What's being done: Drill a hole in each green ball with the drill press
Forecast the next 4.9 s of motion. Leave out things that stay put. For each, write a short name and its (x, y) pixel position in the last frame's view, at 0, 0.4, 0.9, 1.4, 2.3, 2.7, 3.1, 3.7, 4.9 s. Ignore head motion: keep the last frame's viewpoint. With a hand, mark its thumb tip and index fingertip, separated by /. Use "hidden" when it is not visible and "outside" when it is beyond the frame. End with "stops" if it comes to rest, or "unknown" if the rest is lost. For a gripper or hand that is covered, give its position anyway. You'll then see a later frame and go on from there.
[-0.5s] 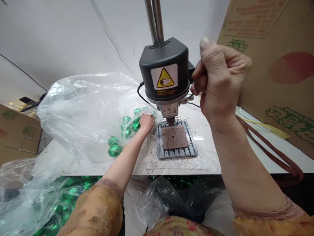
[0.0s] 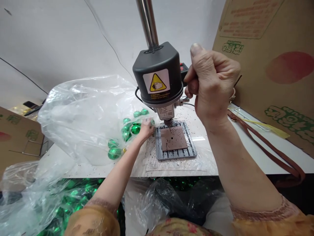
drill press feed lever: (189, 96) (189, 97) (191, 97) (191, 98) (190, 106) (189, 105) (188, 105) (188, 107) (187, 101)
shiny green ball: (152, 123) (153, 137) (166, 136) (171, 136) (172, 136) (171, 136) (171, 135) (171, 135) hidden
left hand: (154, 124)/(155, 117) (153, 135)/(151, 127) (169, 137)/(165, 128) (174, 138)/(168, 130) (178, 139)/(171, 129) (178, 139)/(170, 129) (178, 139)/(170, 130) (178, 139)/(171, 130) (160, 154)/(164, 151)
right hand: (191, 38)/(186, 81) (207, 25)/(189, 83) (196, 38)/(189, 84) (205, 33)/(189, 84) (204, 87)/(192, 115) (202, 97)/(192, 119) (197, 104)/(194, 123) (198, 117)/(195, 134) (199, 53)/(188, 91)

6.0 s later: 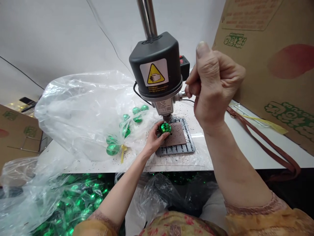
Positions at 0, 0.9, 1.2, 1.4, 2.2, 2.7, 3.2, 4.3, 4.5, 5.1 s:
shiny green ball: (138, 119) (138, 119) (138, 119) (138, 119) (138, 119) (138, 119) (138, 119) (144, 128) (160, 134) (172, 129)
left hand: (169, 132)/(164, 122) (175, 135)/(169, 125) (175, 135)/(169, 126) (175, 135)/(169, 126) (175, 135)/(169, 125) (174, 134)/(167, 126) (188, 197)/(194, 191) (150, 129)/(146, 122) (164, 135)/(160, 125) (172, 134)/(167, 124)
right hand: (199, 44)/(188, 85) (197, 46)/(189, 88) (204, 72)/(191, 105) (204, 81)/(192, 110) (197, 100)/(192, 120) (199, 70)/(190, 103) (197, 51)/(189, 90) (201, 56)/(190, 94) (201, 54)/(191, 94) (202, 59)/(195, 95)

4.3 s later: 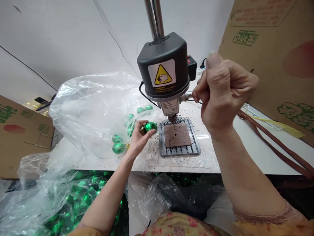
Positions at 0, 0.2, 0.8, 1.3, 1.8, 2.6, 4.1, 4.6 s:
shiny green ball: (150, 127) (166, 134) (177, 128) (179, 130) (177, 130) (176, 130) hidden hidden
left hand: (155, 129)/(150, 122) (168, 135)/(165, 125) (176, 135)/(171, 125) (180, 136)/(172, 126) (181, 136)/(173, 126) (181, 135)/(173, 126) (148, 127)/(153, 126) unknown
right hand: (210, 55)/(198, 94) (210, 53)/(198, 94) (211, 58)/(203, 95) (211, 58)/(202, 97) (212, 73)/(199, 105) (208, 97)/(198, 118) (209, 51)/(196, 89) (208, 53)/(198, 92)

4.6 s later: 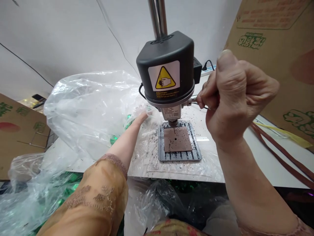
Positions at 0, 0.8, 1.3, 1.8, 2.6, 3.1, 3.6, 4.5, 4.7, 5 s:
drill press feed lever: (199, 100) (202, 103) (200, 105) (199, 106) (202, 106) (203, 106) (203, 107) (202, 107) (202, 104) (201, 101)
shiny green ball: hidden hidden hidden (149, 144) (167, 136) (172, 131) (175, 133) (177, 134) stops
shiny green ball: (148, 116) (149, 126) (153, 139) stops
right hand: (221, 55)/(206, 100) (223, 64)/(205, 105) (224, 64)/(205, 106) (227, 65)/(205, 108) (223, 70)/(207, 110) (229, 74)/(208, 112) (230, 74)/(208, 112) (227, 75)/(207, 112) (221, 55)/(205, 99) (220, 39)/(203, 91)

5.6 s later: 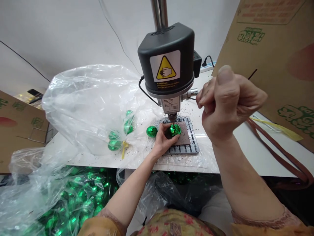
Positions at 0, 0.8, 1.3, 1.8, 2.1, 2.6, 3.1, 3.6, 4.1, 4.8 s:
shiny green ball: (175, 130) (175, 130) (175, 130) (180, 160) hidden hidden hidden hidden hidden hidden
shiny green ball: (152, 132) (152, 132) (152, 132) (152, 132) (152, 132) (152, 131) (169, 127) (177, 129) stops
left hand: (179, 135)/(172, 126) (179, 134)/(171, 126) (179, 135)/(171, 127) (187, 170)/(182, 159) (194, 196)/(196, 185) (156, 130)/(152, 124) (169, 126)/(165, 121) (179, 134)/(172, 124) stops
right hand: (219, 69)/(203, 104) (208, 99)/(201, 121) (207, 101)/(202, 124) (220, 48)/(204, 91) (220, 51)/(204, 93) (220, 53)/(204, 94) (220, 55)/(206, 95) (224, 52)/(207, 97) (222, 66)/(204, 103) (215, 93)/(204, 118)

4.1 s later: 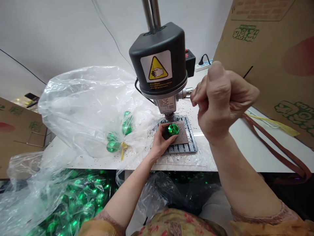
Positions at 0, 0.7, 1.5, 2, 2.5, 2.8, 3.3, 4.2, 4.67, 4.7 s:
drill press feed lever: (192, 96) (192, 95) (192, 96) (192, 90) (190, 92) (189, 92) (190, 91) (194, 89) stops
shiny green ball: (173, 130) (172, 130) (172, 129) (170, 148) hidden hidden hidden hidden hidden hidden
shiny green ball: (127, 128) (127, 128) (127, 128) (127, 128) (127, 128) (127, 128) (129, 123) (165, 129) (168, 128) (169, 128)
left hand: (178, 134)/(170, 124) (178, 134)/(170, 124) (177, 134)/(171, 124) (176, 153)/(171, 144) (184, 190)/(191, 187) (137, 132)/(142, 128) (134, 126)/(135, 123) (163, 123)/(163, 122) (172, 127)/(168, 121) (172, 128)/(168, 121)
right hand: (211, 65)/(197, 103) (207, 92)/(199, 117) (206, 92)/(197, 118) (200, 31)/(193, 79) (210, 30)/(191, 74) (209, 27)/(191, 76) (208, 36)/(190, 76) (210, 35)/(195, 83) (212, 34)/(195, 82) (212, 33)/(195, 82)

